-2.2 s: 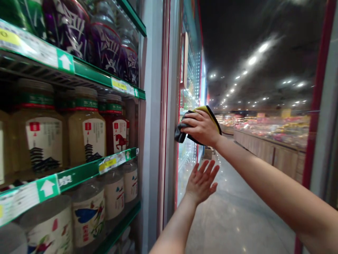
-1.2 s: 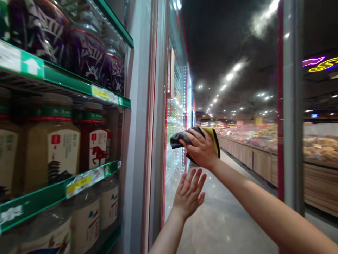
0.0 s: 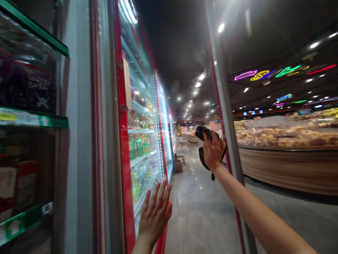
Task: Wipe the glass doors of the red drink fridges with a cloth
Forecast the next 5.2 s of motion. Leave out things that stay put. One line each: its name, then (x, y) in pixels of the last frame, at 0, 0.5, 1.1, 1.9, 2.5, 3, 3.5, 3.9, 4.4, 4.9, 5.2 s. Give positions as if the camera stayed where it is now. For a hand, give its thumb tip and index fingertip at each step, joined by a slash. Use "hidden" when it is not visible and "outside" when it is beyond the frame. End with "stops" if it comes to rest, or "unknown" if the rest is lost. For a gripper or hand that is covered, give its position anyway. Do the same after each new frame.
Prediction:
grey and yellow cleaning cloth: (211, 146) (218, 146) (225, 158) (199, 132) (191, 144) (172, 145) (152, 150) (146, 137) (132, 163) (129, 137) (143, 160)
left hand: (171, 203)/(171, 187) (172, 201)/(172, 186) (171, 200)/(172, 185) (172, 201)/(171, 186) (171, 203)/(170, 188) (171, 204)/(170, 188) (171, 208)/(171, 192) (171, 212)/(171, 195) stops
right hand: (203, 143)/(199, 133) (214, 141)/(212, 132) (220, 152)/(216, 143) (196, 131)/(190, 123) (186, 143)/(176, 138) (168, 146)/(156, 141) (145, 153)/(132, 150) (134, 137)/(126, 133) (119, 170)/(102, 172) (117, 140)/(101, 136) (132, 167)/(117, 164)

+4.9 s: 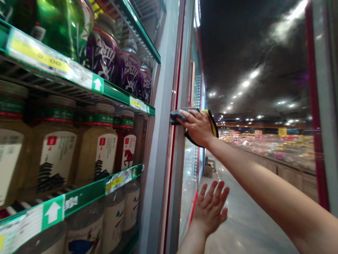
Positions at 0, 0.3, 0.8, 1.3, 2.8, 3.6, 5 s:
grey and yellow cleaning cloth: (196, 126) (206, 148) (225, 135) (240, 131) (280, 129) (322, 145) (287, 116)
left hand: (225, 207)/(229, 190) (225, 207)/(228, 189) (225, 205)/(228, 189) (224, 202)/(228, 187) (253, 168)/(269, 153) (260, 166)/(268, 146) (263, 166)/(272, 146)
right hand: (186, 126)/(176, 121) (195, 151)/(185, 146) (210, 134)/(204, 124) (225, 126)/(223, 116) (272, 126)/(262, 114) (309, 141)/(298, 128) (277, 112)/(266, 102)

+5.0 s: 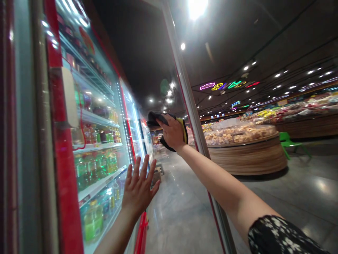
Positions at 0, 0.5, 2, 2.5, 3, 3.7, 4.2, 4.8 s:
grey and yellow cleaning cloth: (169, 130) (153, 130) (79, 140) (107, 133) (145, 123) (173, 132) (184, 130) (184, 129)
left hand: (160, 179)/(157, 161) (162, 187)/(156, 165) (161, 192)/(161, 172) (160, 191)/(154, 172) (159, 185)/(154, 166) (159, 182)/(154, 163) stops
right hand: (162, 128)/(154, 121) (143, 128)/(134, 122) (52, 143)/(47, 138) (92, 133)/(78, 125) (135, 121)/(127, 113) (165, 126)/(164, 117) (177, 126)/(176, 118) (178, 125)/(175, 116)

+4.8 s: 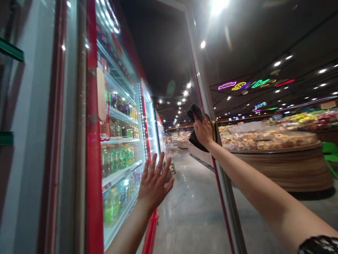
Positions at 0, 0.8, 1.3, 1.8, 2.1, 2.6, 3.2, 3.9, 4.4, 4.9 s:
grey and yellow cleaning cloth: (202, 128) (194, 121) (189, 123) (193, 121) (185, 126) (185, 118) (169, 111) (149, 117) (140, 106) (131, 103)
left hand: (174, 179)/(172, 159) (171, 175)/(168, 157) (162, 154)/(159, 138) (153, 152)/(155, 130) (146, 149)/(152, 129) (138, 145)/(151, 127) (105, 148)/(125, 132) (110, 141)/(125, 130) (95, 139)/(114, 124) (67, 135)/(91, 118)
right hand: (196, 123)/(193, 114) (190, 120)/(187, 114) (186, 122)/(182, 115) (187, 122)/(180, 117) (182, 126)/(175, 126) (182, 120)/(173, 120) (165, 113)/(156, 110) (141, 120)/(134, 122) (128, 108)/(123, 112) (116, 105)/(113, 109)

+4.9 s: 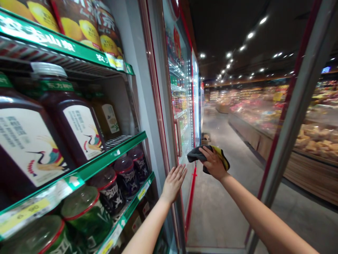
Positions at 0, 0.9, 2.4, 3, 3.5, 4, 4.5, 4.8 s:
grey and yellow cleaning cloth: (210, 158) (197, 165) (230, 149) (240, 154) (262, 146) (275, 138) (272, 135) (274, 140)
left hand: (181, 180)/(188, 169) (172, 186)/(181, 176) (193, 166)/(203, 157) (207, 159)/(219, 152) (217, 156)/(229, 148) stops
right hand: (200, 160)/(197, 160) (189, 169)/(181, 169) (221, 149)/(213, 144) (235, 152)/(226, 146) (258, 143)/(250, 135) (273, 136)/(272, 124) (269, 132)/(271, 120) (270, 136)/(271, 125)

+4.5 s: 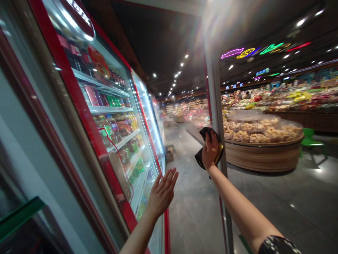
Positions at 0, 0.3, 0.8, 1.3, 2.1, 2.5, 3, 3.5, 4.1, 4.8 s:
grey and yellow cleaning cloth: (209, 148) (212, 153) (204, 151) (187, 157) (172, 174) (151, 186) (141, 193) (138, 189) (142, 169) (163, 156)
left hand: (171, 188)/(178, 174) (172, 189)/(178, 175) (164, 194)/(173, 181) (157, 200)/(166, 186) (136, 220)/(147, 202) (131, 228)/(139, 208) (123, 237)/(132, 217) (118, 243)/(128, 222) (129, 217)/(136, 198) (146, 201)/(152, 185)
right hand: (207, 146)/(205, 135) (209, 150)/(206, 140) (199, 150)/(194, 142) (180, 156)/(172, 149) (163, 177)/(152, 180) (137, 197)/(125, 198) (123, 209)/(114, 212) (121, 205)/(113, 208) (126, 178)/(117, 178) (152, 158)/(142, 157)

